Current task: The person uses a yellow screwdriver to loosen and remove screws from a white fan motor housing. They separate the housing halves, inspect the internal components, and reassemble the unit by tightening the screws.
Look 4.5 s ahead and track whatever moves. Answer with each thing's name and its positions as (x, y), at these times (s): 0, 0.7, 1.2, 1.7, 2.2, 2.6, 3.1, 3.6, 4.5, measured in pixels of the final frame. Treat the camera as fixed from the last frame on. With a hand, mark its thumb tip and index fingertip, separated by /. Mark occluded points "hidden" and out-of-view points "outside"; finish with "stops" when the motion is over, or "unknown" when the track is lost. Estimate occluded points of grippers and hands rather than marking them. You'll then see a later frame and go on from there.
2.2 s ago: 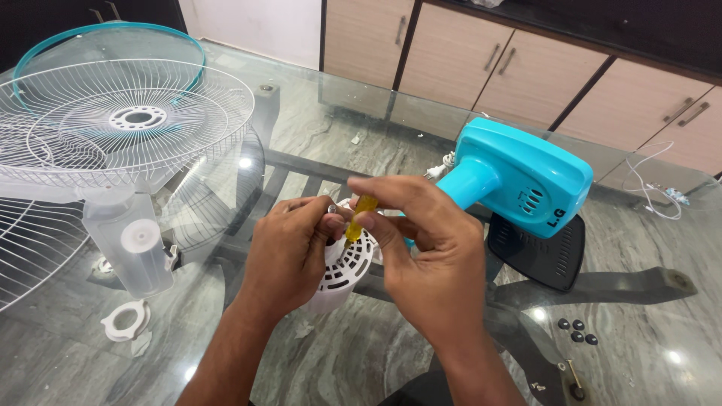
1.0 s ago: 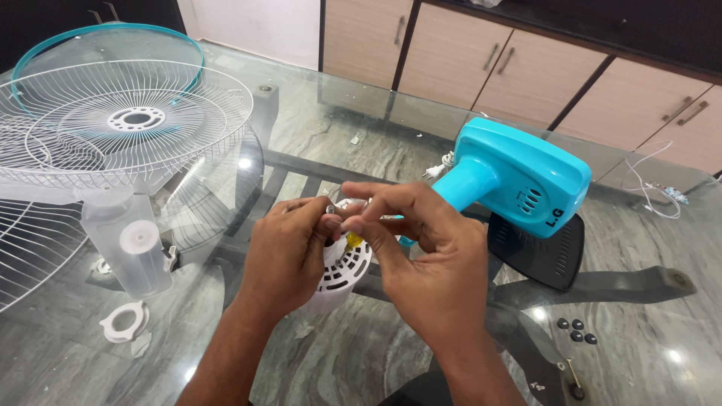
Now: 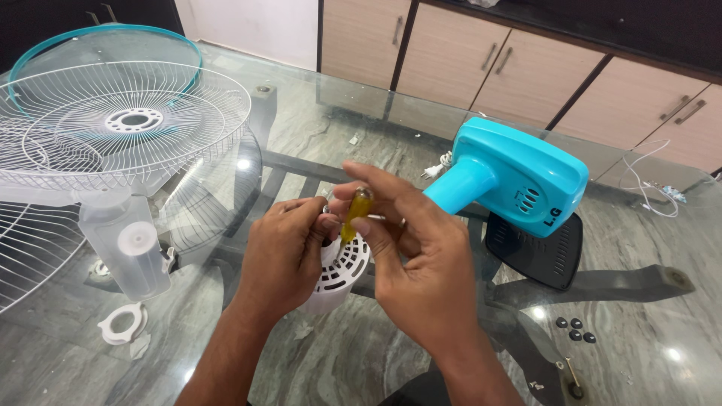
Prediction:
yellow screwdriver: (353, 222) (366, 250) (355, 253) (353, 258) (352, 258) (351, 257) (357, 256) (345, 255) hidden
fan body with white motor housing and turquoise stand: (337, 266) (334, 270) (330, 274) (329, 273) (328, 273) (328, 275) (328, 276) (326, 276) (331, 285)
right hand: (357, 220)/(348, 166) (332, 273)/(353, 256) (338, 261)/(350, 259) (342, 265)/(344, 260) (339, 265)/(343, 260) (333, 266)/(344, 263) (337, 267)/(355, 263) (341, 263)/(352, 263) (351, 269)/(351, 252)

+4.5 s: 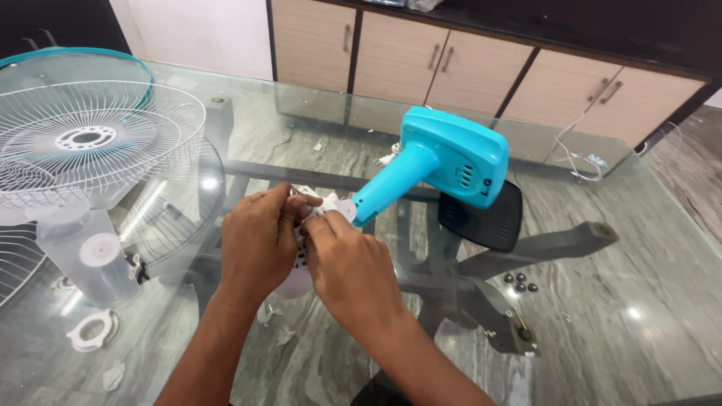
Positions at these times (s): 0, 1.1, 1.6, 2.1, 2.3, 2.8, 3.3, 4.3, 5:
yellow screwdriver: hidden (494, 317) (490, 324) (446, 261) (437, 235) (445, 274) (427, 243) (415, 232) (372, 261)
fan body with white motor housing and turquoise stand: (297, 262) (359, 281) (359, 276) (358, 272) (352, 272) (347, 291) (351, 300) (336, 305) (344, 326)
left hand: (292, 200)/(296, 211) (344, 222)/(352, 237) unknown
right hand: (313, 244)/(311, 230) (474, 309)/(488, 315) (472, 320)/(487, 324) (426, 255)/(436, 246) (419, 227)/(414, 221) (493, 236)/(441, 231) (478, 190)/(425, 196) (391, 217)/(408, 220) (340, 250)/(381, 251)

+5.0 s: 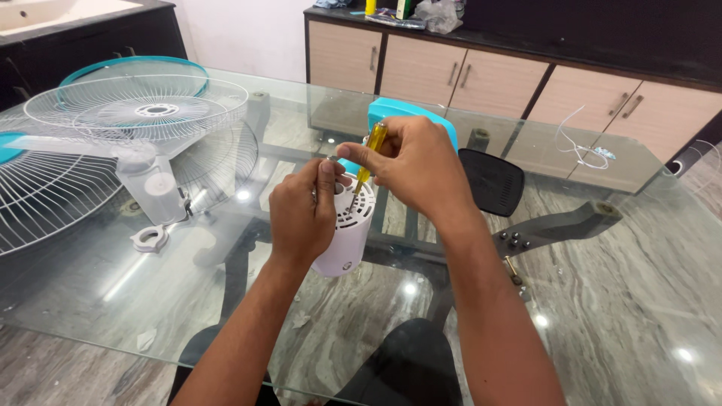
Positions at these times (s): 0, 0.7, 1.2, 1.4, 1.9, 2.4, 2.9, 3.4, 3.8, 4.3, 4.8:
yellow screwdriver: (367, 167) (365, 160) (364, 160) (363, 159) (360, 148) (383, 159) (393, 143) (433, 79) (409, 91) (376, 103) (375, 122)
fan body with white motor housing and turquoise stand: (344, 226) (347, 229) (348, 229) (346, 229) (337, 219) (348, 229) (346, 220) (334, 189) (335, 166) (327, 162) (339, 185)
left hand: (330, 160)/(342, 174) (336, 164)/(344, 178) (335, 165)/(343, 179) (336, 162)/(342, 168) (331, 166)/(340, 168) (343, 190)/(351, 183) (357, 197)/(353, 185) (339, 166)/(331, 161) (327, 142)/(340, 148) (326, 148)/(336, 149) (351, 171)/(339, 171)
right hand: (341, 152)/(375, 164) (334, 154)/(376, 162) (332, 156)/(373, 165) (336, 144)/(370, 162) (348, 129)/(363, 125) (373, 131)/(385, 122) (393, 107)/(398, 99) (443, 24)/(452, 26) (414, 69)/(431, 57) (372, 105)/(392, 79) (362, 116)/(383, 97)

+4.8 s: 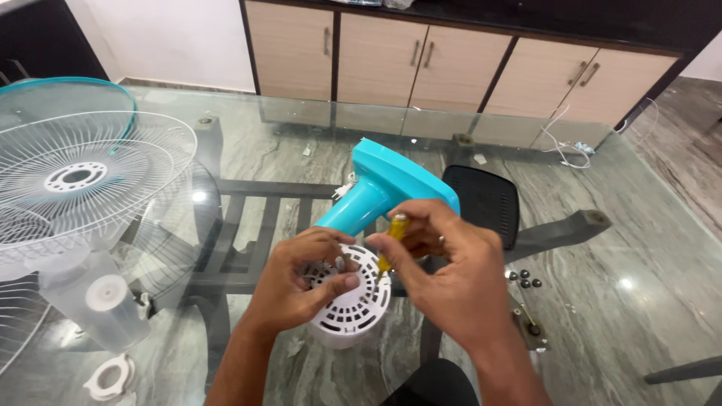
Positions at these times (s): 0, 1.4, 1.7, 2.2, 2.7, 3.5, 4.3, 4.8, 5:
yellow screwdriver: (389, 248) (377, 258) (374, 256) (379, 258) (381, 260) (377, 264) (377, 261) (373, 256) (379, 258)
left hand: (360, 282)/(344, 275) (351, 282)/(357, 267) (352, 283)/(357, 268) (354, 281)/(357, 270) (353, 281)/(357, 269) (353, 280)/(356, 268) stops
right hand: (373, 241)/(393, 215) (361, 253)/(381, 227) (361, 255)/(374, 226) (365, 254)/(375, 229) (388, 248)/(370, 228) (374, 247)/(372, 226) (369, 261)/(369, 227) (361, 267)/(358, 230) (367, 256)/(367, 219)

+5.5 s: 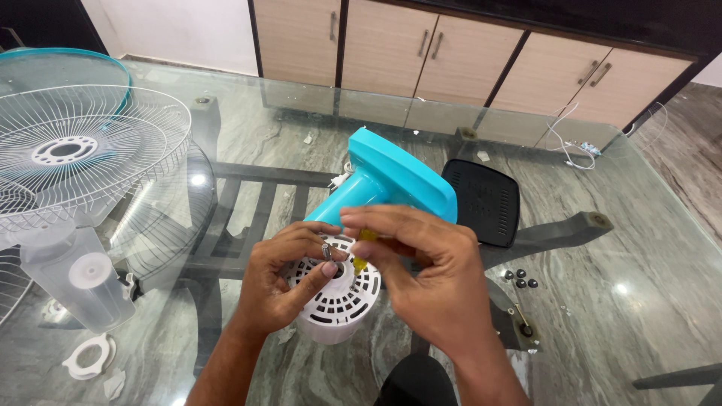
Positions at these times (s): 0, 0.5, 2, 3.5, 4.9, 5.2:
right hand: (357, 246)/(348, 218) (345, 244)/(362, 207) (353, 251)/(349, 211) (367, 242)/(357, 218) (362, 238)/(364, 207) (371, 233)/(358, 208)

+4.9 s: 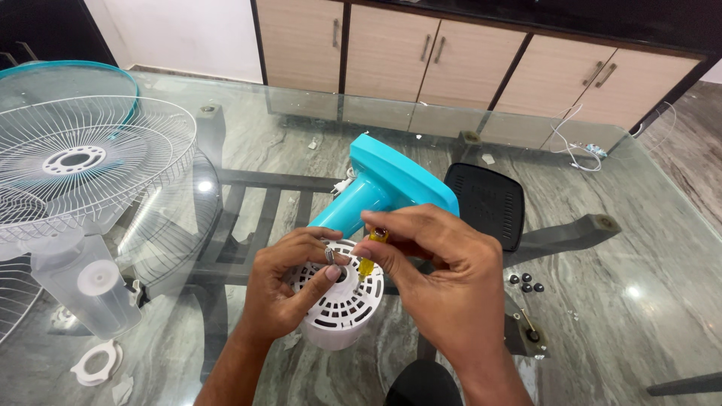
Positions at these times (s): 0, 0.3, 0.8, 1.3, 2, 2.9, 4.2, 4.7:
left hand: (338, 273)/(342, 263) (339, 274)/(342, 264) (341, 275)/(344, 263) (343, 274)/(345, 264) (337, 263)/(334, 266) (327, 264)/(328, 262) stops
right hand: (366, 246)/(367, 215) (374, 240)/(360, 215) (367, 246)/(364, 209) (351, 255)/(354, 217) (358, 257)/(362, 220) (350, 261)/(350, 220) (352, 262)/(353, 224) (350, 261)/(358, 228)

